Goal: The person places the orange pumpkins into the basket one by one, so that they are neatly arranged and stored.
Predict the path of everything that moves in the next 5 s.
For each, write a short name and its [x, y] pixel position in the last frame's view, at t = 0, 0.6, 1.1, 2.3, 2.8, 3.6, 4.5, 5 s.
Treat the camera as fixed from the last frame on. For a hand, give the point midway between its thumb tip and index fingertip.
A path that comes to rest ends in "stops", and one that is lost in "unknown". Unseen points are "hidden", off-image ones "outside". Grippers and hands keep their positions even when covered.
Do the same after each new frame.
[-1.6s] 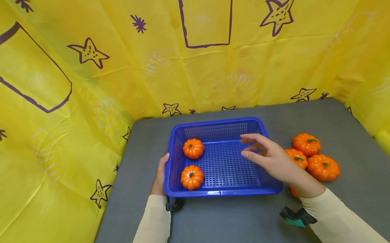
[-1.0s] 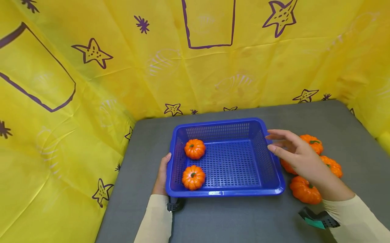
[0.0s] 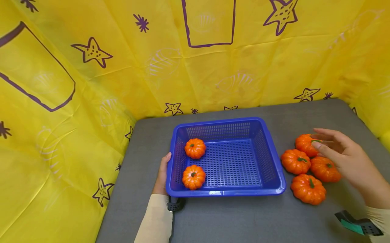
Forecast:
small orange pumpkin: [326, 169] [326, 169] [326, 169] [328, 169] [332, 167] [335, 159] [319, 149] [305, 145]
right hand: [314, 138] [336, 143] [333, 155] [330, 161] [329, 160] [336, 150] [322, 140] [309, 137]

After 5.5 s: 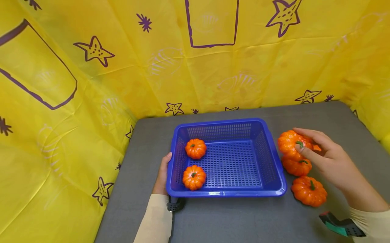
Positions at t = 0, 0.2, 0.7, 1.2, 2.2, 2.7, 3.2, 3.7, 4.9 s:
small orange pumpkin: [294, 145] [289, 144] [276, 141] [264, 142] [237, 137] [228, 135] [222, 133] [219, 132] [216, 145]
right hand: [295, 139] [290, 138] [277, 135] [264, 137] [234, 133] [225, 129] [219, 127] [215, 126] [211, 140]

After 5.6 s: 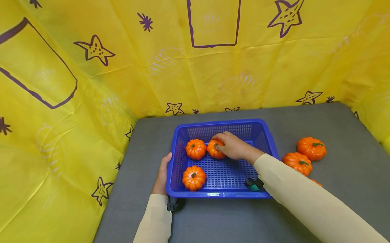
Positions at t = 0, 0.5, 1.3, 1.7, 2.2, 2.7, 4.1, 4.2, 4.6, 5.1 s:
right hand: [212, 144] [212, 146] [211, 139] [212, 134] [213, 130] [221, 129] [252, 123] [255, 122] [266, 120] [287, 117]

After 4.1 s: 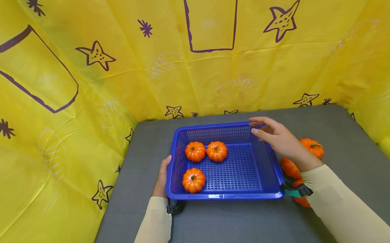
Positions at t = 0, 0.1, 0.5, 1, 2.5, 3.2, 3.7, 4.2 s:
right hand: [250, 125] [253, 124] [263, 121] [283, 119] [315, 123] [313, 137] [308, 143] [311, 143]

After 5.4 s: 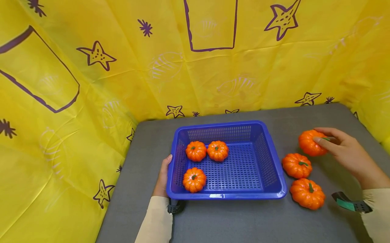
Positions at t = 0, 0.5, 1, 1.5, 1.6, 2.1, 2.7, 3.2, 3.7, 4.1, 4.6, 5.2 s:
small orange pumpkin: [313, 143] [307, 142] [297, 141] [284, 146] [279, 148] [267, 154] [256, 162] [242, 170] [232, 174] [224, 176] stops
right hand: [313, 136] [309, 134] [299, 134] [285, 139] [279, 141] [264, 148] [251, 157] [236, 165] [225, 169] [217, 171] [213, 173] [216, 174]

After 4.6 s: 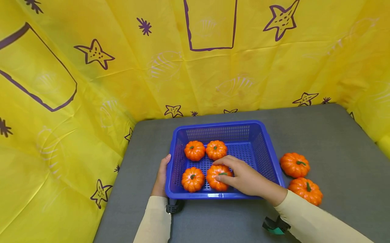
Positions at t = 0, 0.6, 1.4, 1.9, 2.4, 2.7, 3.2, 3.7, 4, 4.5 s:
right hand: [212, 173] [215, 174] [216, 175] [216, 171] [216, 168] [217, 166] [221, 162] [230, 157] [236, 156] [245, 157]

